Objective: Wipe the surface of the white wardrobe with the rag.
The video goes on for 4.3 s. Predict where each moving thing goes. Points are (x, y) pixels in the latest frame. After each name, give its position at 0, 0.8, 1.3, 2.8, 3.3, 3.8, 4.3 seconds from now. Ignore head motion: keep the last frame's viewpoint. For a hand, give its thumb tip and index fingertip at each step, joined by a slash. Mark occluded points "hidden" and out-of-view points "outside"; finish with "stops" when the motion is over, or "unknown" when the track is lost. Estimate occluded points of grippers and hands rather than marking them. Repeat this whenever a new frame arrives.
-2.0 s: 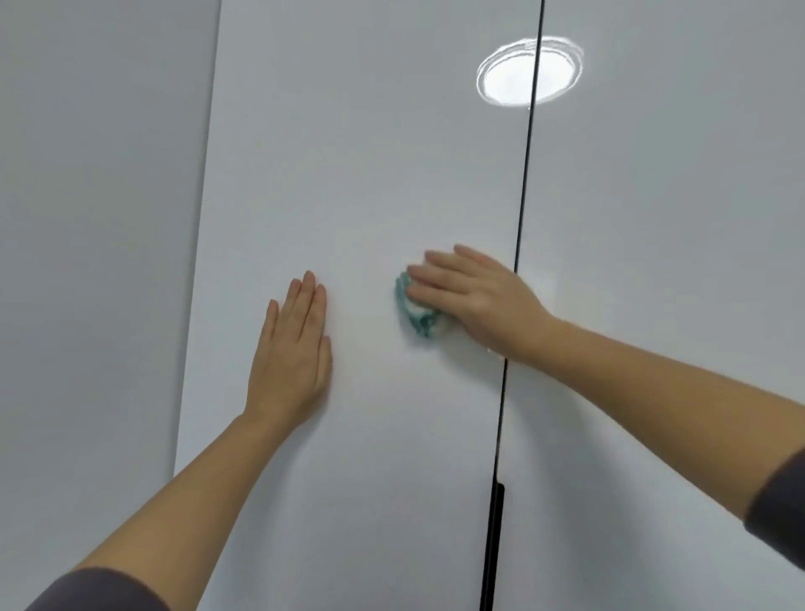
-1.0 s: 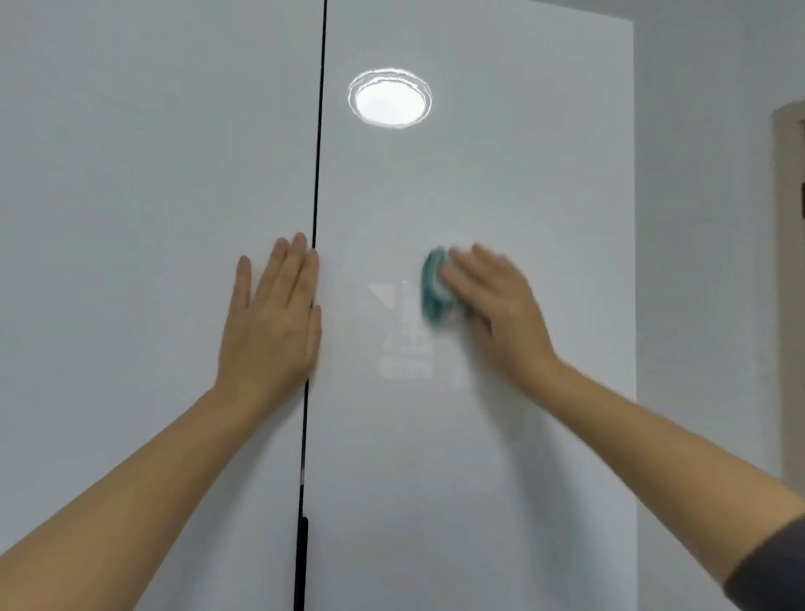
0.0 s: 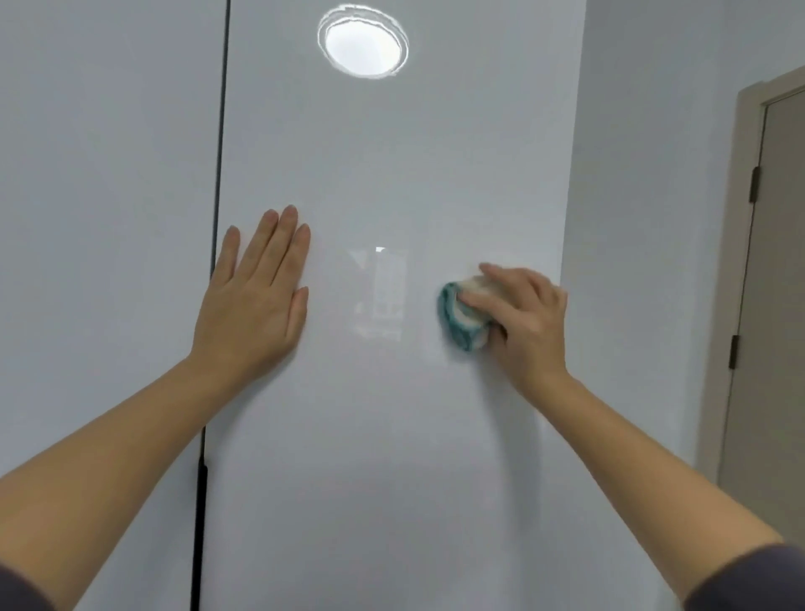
white rag with teal edging: (469, 314) (410, 448) (254, 548) outside (178, 550) outside outside
left hand: (299, 284)/(295, 225) (271, 418)/(280, 358) (179, 500)/(192, 439) (178, 510)/(197, 446) (75, 565)/(105, 476) (116, 581)/(156, 492) (242, 557)/(276, 480)
right hand: (489, 303)/(467, 293) (435, 446)/(412, 419) (274, 518)/(255, 521) (313, 589)/(272, 583) (219, 539)/(185, 525) outside outside

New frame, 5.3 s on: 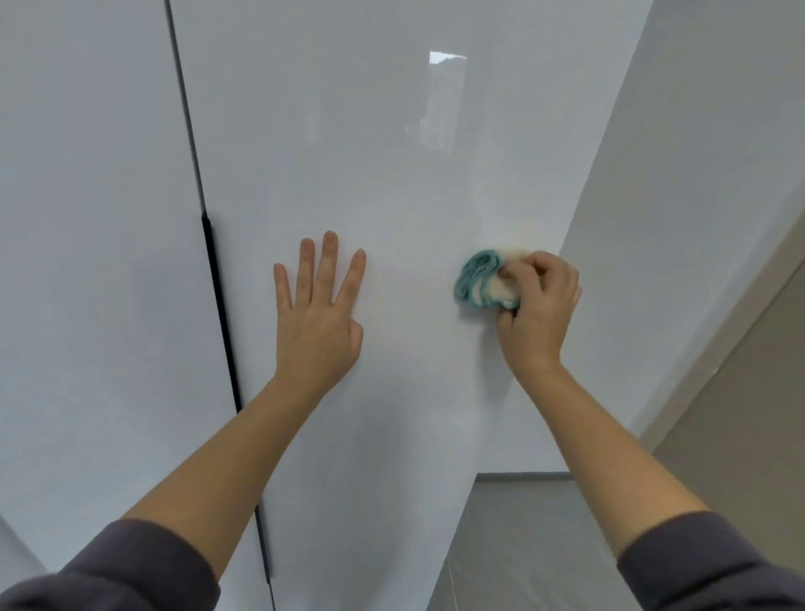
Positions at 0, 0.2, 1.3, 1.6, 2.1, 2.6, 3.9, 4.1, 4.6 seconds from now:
white rag with teal edging: (491, 280) (451, 381) (203, 300) (225, 395) (257, 533) (267, 588) (317, 560) (339, 551) (411, 529)
left hand: (336, 315)/(352, 249) (333, 315)/(352, 250) (173, 327)/(177, 287) (192, 408)/(203, 382) (235, 534)/(238, 523) (242, 594)/(250, 584) (263, 539)/(244, 514) stops
right hand: (518, 311)/(508, 266) (485, 403)/(466, 367) (233, 314)/(208, 295) (248, 403)/(229, 389) (276, 534)/(256, 530) (282, 592)/(264, 589) (337, 569)/(321, 555) (354, 560)/(344, 545) (407, 552)/(417, 535)

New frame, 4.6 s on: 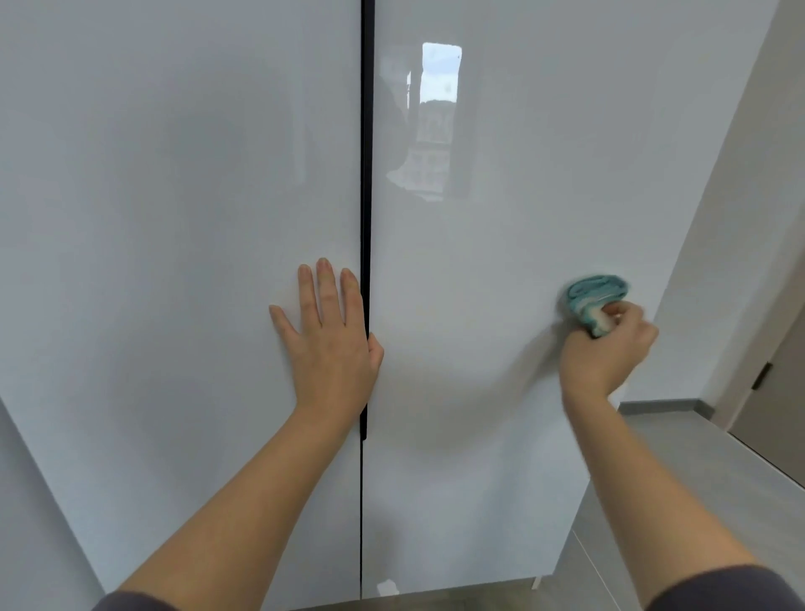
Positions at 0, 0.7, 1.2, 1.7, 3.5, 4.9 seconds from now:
white rag with teal edging: (595, 302) (397, 511) (543, 450) (526, 506) (378, 565) outside
left hand: (359, 335)/(334, 276) (364, 346)/(370, 283) (390, 372)/(407, 312) (384, 373)/(409, 313) (381, 378)/(408, 317) outside
right hand: (593, 340)/(605, 310) (421, 517)/(413, 520) (572, 459)/(552, 438) (506, 523)/(523, 516) (368, 562)/(368, 573) outside

